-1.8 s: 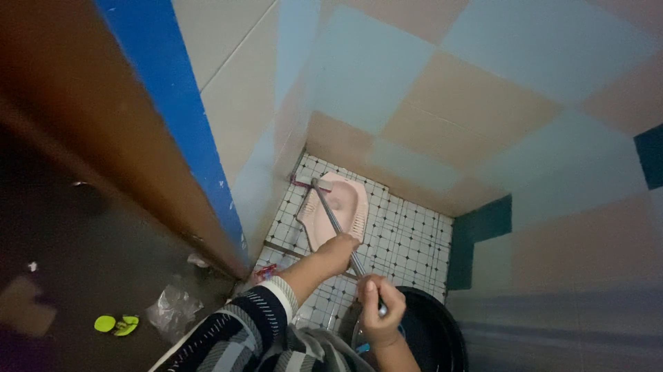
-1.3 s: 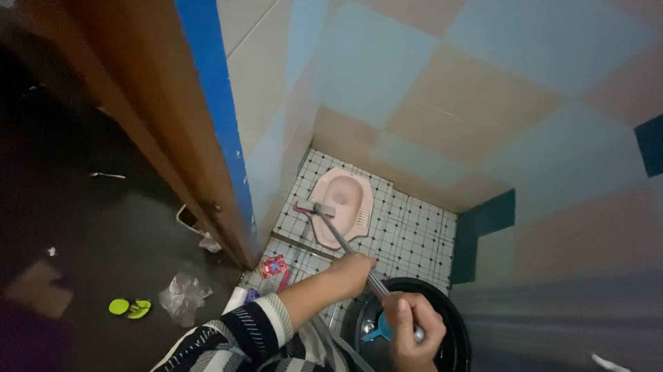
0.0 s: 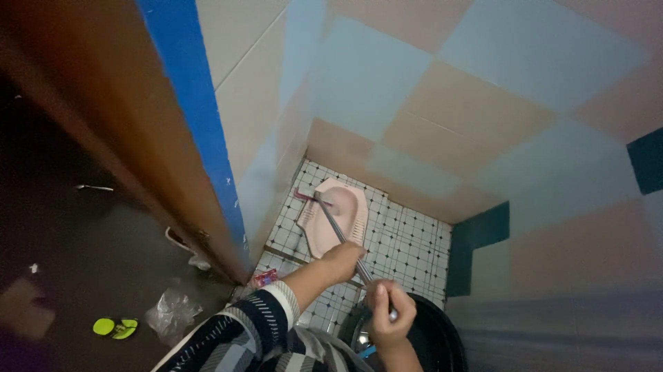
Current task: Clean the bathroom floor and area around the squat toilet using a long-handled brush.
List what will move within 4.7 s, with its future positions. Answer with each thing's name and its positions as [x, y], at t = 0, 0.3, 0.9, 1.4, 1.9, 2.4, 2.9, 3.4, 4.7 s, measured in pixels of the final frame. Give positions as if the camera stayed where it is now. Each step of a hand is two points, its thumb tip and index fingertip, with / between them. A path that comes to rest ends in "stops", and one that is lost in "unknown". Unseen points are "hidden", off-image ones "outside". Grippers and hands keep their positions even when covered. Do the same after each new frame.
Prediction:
long-handled scrub brush: [339, 232] [334, 253] [327, 262] [336, 214] [342, 228] [345, 267] [344, 241] [340, 222] [336, 223]
left hand: [353, 264]/[359, 260] [356, 293]/[360, 285] [350, 298]/[354, 293] [350, 246]/[354, 243] [362, 264]/[366, 260] [371, 307]/[375, 303] [358, 278]/[362, 273] [353, 251]/[358, 248] [349, 259]/[351, 253]
right hand: [380, 287]/[371, 291] [389, 319]/[379, 323] [385, 327]/[374, 333] [372, 267]/[364, 270] [398, 282]/[386, 288] [420, 335]/[408, 345] [389, 303]/[381, 308] [369, 279]/[364, 283] [365, 279]/[358, 281]

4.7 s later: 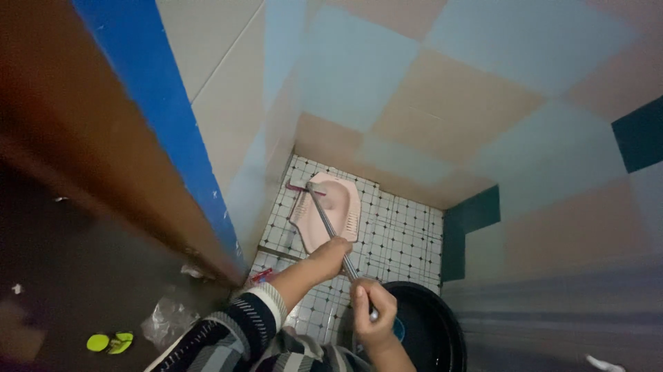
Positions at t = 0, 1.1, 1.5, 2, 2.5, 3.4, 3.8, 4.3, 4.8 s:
long-handled scrub brush: [329, 227] [333, 275] [332, 242] [334, 218] [336, 250] [325, 236] [329, 221] [325, 256] [327, 272]
left hand: [344, 262]/[346, 256] [352, 308]/[359, 301] [346, 271]/[350, 267] [345, 249]/[349, 246] [351, 286]/[353, 280] [341, 267]/[346, 261] [340, 248]/[347, 245] [345, 287]/[348, 282] [348, 302]/[350, 296]
right hand: [363, 287]/[355, 289] [405, 347]/[393, 355] [374, 301]/[367, 306] [360, 274]/[354, 279] [374, 318]/[367, 321] [368, 297]/[361, 305] [361, 276]/[354, 281] [377, 323]/[367, 325] [380, 343]/[374, 355]

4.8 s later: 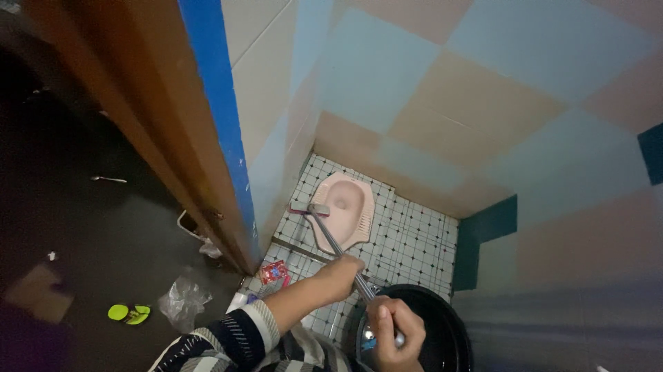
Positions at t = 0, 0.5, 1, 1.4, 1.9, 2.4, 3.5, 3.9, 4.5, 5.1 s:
long-handled scrub brush: [336, 246] [341, 203] [338, 207] [335, 237] [340, 236] [339, 205] [343, 233] [341, 210] [338, 233] [335, 236]
left hand: [354, 280]/[356, 274] [350, 237]/[356, 232] [350, 241]/[355, 237] [355, 274]/[359, 269] [356, 272]/[361, 267] [351, 235]/[358, 231] [357, 265]/[361, 260] [352, 241]/[355, 237] [359, 272]/[359, 264] [350, 269]/[352, 265]
right hand: [381, 305]/[375, 317] [369, 251]/[364, 258] [370, 256]/[364, 266] [398, 293]/[387, 301] [388, 295]/[379, 300] [367, 251]/[362, 257] [390, 286]/[383, 293] [370, 258]/[364, 264] [394, 286]/[382, 289] [376, 291]/[367, 297]

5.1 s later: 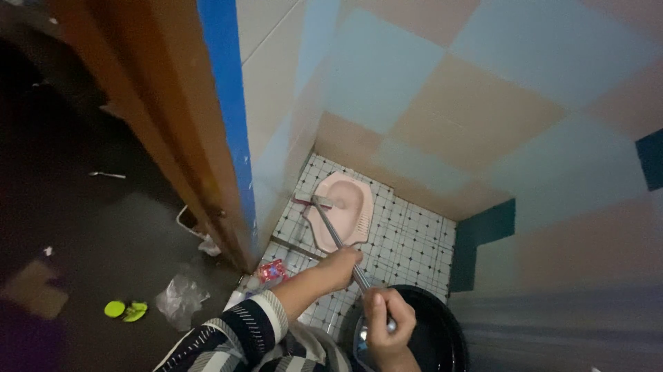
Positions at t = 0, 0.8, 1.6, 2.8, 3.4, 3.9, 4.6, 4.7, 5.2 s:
long-handled scrub brush: [337, 238] [344, 190] [390, 211] [397, 249] [389, 252] [393, 289] [398, 239] [397, 234] [410, 257]
left hand: [351, 270]/[353, 267] [354, 227]/[358, 222] [389, 251]/[398, 247] [395, 286]/[401, 284] [393, 288]/[396, 287] [390, 330]/[398, 324] [391, 278]/[400, 274] [392, 275]/[400, 271] [408, 304]/[410, 298]
right hand: [377, 295]/[368, 300] [371, 237]/[365, 246] [418, 263]/[408, 264] [427, 315]/[419, 317] [425, 321]/[416, 323] [426, 371]/outside [424, 308]/[413, 309] [425, 306]/[414, 308] [447, 345]/[438, 342]

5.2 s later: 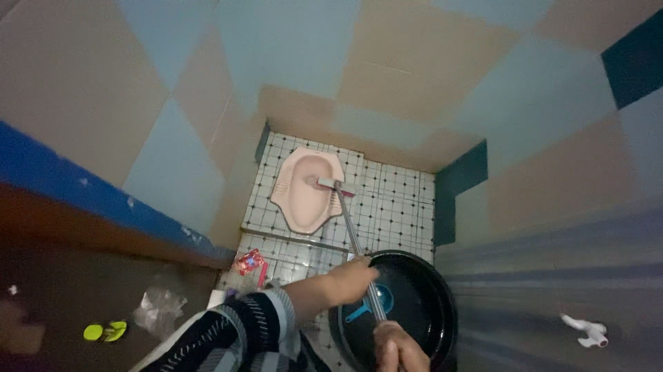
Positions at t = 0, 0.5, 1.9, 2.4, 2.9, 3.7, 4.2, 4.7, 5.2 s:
long-handled scrub brush: [354, 242] [368, 273] [365, 258] [355, 245] [366, 286] [349, 245] [349, 275] [340, 238] [338, 248]
left hand: [364, 291]/[367, 284] [383, 321]/[386, 312] [373, 298]/[380, 293] [366, 278]/[370, 273] [379, 333]/[386, 323] [362, 279]/[367, 275] [366, 321]/[371, 317] [351, 275]/[360, 272] [353, 286]/[360, 284]
right hand: [394, 338]/[385, 335] outside [417, 341]/[408, 348] [387, 327]/[381, 331] outside [385, 331]/[375, 336] outside [364, 316]/[355, 317] [380, 331]/[371, 332]

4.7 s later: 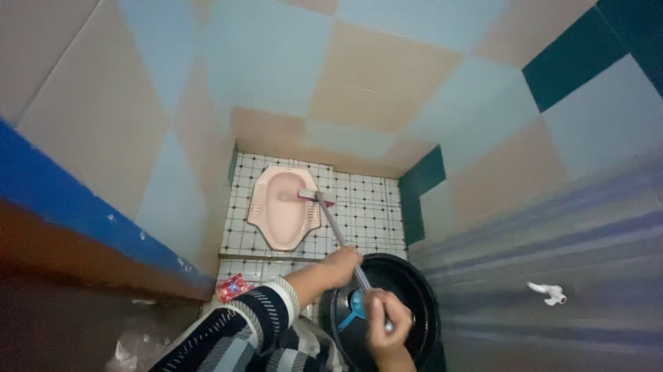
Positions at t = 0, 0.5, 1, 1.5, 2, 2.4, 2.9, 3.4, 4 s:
long-handled scrub brush: [340, 237] [341, 245] [360, 258] [353, 232] [367, 251] [366, 246] [346, 222] [352, 243] [342, 224]
left hand: [350, 271]/[358, 267] [355, 280]/[360, 277] [371, 293]/[379, 286] [364, 262]/[366, 258] [385, 284]/[387, 279] [379, 281]/[385, 277] [359, 258]/[363, 252] [368, 279]/[374, 277] [356, 260]/[361, 256]
right hand: [379, 298]/[370, 301] [394, 309]/[385, 311] [426, 312]/[416, 320] [395, 289]/[388, 291] [437, 299]/[428, 302] [437, 296]/[428, 303] [387, 280]/[380, 283] [431, 297]/[424, 312] [388, 277]/[380, 283]

